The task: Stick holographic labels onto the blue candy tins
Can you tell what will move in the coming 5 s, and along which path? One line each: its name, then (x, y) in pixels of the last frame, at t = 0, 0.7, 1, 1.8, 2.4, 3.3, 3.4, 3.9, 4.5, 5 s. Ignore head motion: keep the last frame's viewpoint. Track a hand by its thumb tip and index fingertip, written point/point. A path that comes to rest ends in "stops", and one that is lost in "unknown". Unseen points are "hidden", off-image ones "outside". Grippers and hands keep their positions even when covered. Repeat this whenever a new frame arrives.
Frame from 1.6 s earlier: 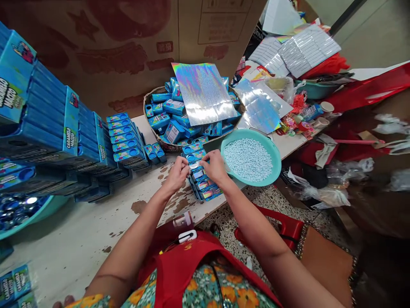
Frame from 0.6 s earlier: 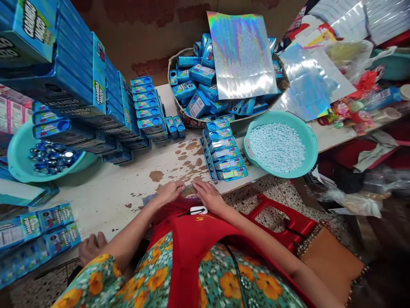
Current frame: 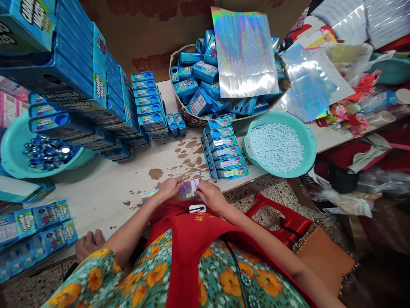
row of blue candy tins: (225, 150) (225, 150) (225, 150) (225, 150) (225, 150) (229, 147) (226, 151) (147, 179) (108, 197) (108, 197)
left hand: (184, 183)/(183, 187) (211, 132)/(210, 130) (208, 136)/(208, 133) (186, 185)/(183, 191) (197, 178)/(198, 180) (217, 122)/(207, 113) (210, 128)/(204, 124) (136, 170)/(142, 164) (143, 185)/(136, 174) (176, 183)/(176, 189)
right hand: (197, 192)/(197, 192) (225, 129)/(226, 131) (230, 127)/(232, 124) (195, 194)/(188, 188) (203, 173)/(202, 175) (233, 116)/(232, 112) (244, 123)/(233, 123) unknown

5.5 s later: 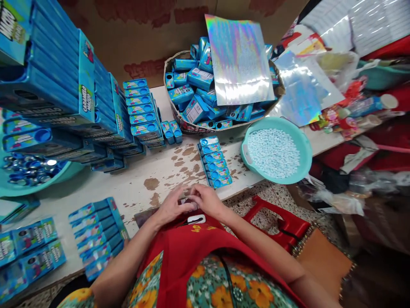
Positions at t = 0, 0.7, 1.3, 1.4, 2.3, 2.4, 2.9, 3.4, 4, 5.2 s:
partly used holographic label sheet: (183, 204) (167, 214) (167, 214) (167, 214) (167, 213) (168, 212) (169, 210) (186, 209) (186, 209) (167, 210)
left hand: (190, 201)/(191, 192) (214, 182)/(214, 180) (212, 182)/(207, 168) (208, 181)/(204, 169) (168, 198)/(167, 204) (168, 198)/(167, 204) (169, 195)/(167, 201) (195, 193)/(195, 199) (212, 175)/(212, 170) (165, 199)/(164, 205)
right hand: (190, 196)/(191, 197) (227, 179)/(226, 179) (230, 180)/(231, 177) (233, 179)/(233, 176) (181, 210)/(174, 204) (180, 210)/(174, 204) (181, 208)/(177, 203) (199, 186)/(200, 188) (229, 169)/(229, 167) (178, 211)/(173, 204)

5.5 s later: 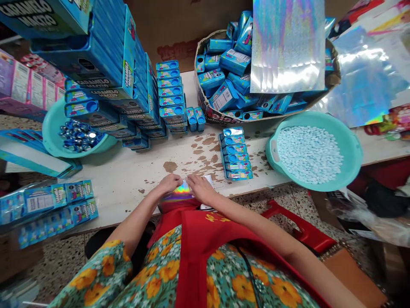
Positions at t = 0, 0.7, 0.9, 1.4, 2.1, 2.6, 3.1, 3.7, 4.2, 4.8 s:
partly used holographic label sheet: (182, 192) (182, 192) (182, 191) (195, 192) (195, 192) (195, 192) (181, 192) (180, 193) (182, 192) (193, 192)
left hand: (181, 183)/(179, 188) (181, 181)/(179, 186) (181, 180)/(180, 185) (203, 181)/(201, 183) (229, 158)/(229, 155) (213, 173)/(211, 172) (176, 183)/(173, 189) (176, 183)/(173, 188) (181, 179)/(181, 179) (227, 149)/(227, 147)
right hand: (191, 191)/(185, 180) (193, 193)/(189, 187) (191, 189)/(192, 186) (205, 175)/(207, 175) (244, 154)/(249, 150) (252, 153)/(252, 152) (186, 193)/(181, 181) (184, 198)/(179, 182) (190, 184)/(189, 184) (238, 148)/(237, 148)

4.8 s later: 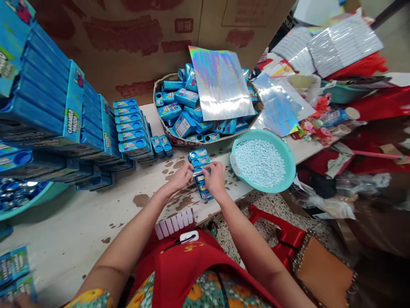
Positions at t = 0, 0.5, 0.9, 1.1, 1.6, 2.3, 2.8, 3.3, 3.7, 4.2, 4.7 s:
partly used holographic label sheet: (168, 227) (168, 227) (168, 227) (168, 227) (168, 227) (168, 227) (156, 229) (167, 229) (167, 229) (167, 229) (162, 230)
left hand: (193, 174)/(193, 171) (195, 172)/(196, 169) (197, 166)/(197, 163) (195, 169)/(196, 167) (191, 173)/(192, 168) (143, 234)/(141, 236) (141, 226)/(139, 232) (161, 212)/(164, 213) (192, 169)/(194, 166) (193, 166)/(193, 164) (137, 238)/(137, 241)
right hand: (204, 170)/(204, 170) (207, 168)/(208, 166) (218, 160)/(208, 164) (205, 165)/(205, 168) (209, 166)/(212, 164) (166, 204)/(164, 199) (155, 238)/(149, 230) (160, 205)/(166, 206) (202, 165)/(203, 166) (206, 157)/(208, 156) (151, 221)/(147, 213)

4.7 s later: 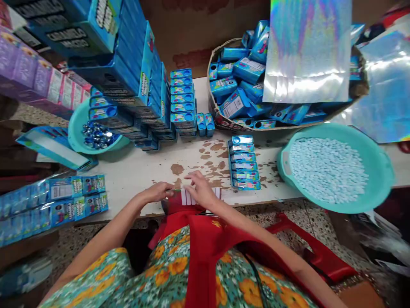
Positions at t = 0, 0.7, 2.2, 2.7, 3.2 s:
row of blue candy tins: (244, 163) (244, 163) (247, 161) (186, 169) (136, 172)
left hand: (173, 196)/(172, 198) (173, 187)/(173, 192) (243, 139)/(235, 134) (185, 164)/(191, 161) unknown
right hand: (187, 186)/(184, 179) (180, 209)/(178, 201) (256, 139)/(250, 140) (186, 167)/(186, 154) (185, 148)/(184, 144)

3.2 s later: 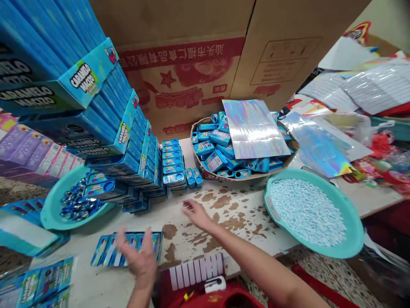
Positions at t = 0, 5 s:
right hand: (179, 209)/(178, 203) outside/(308, 300)

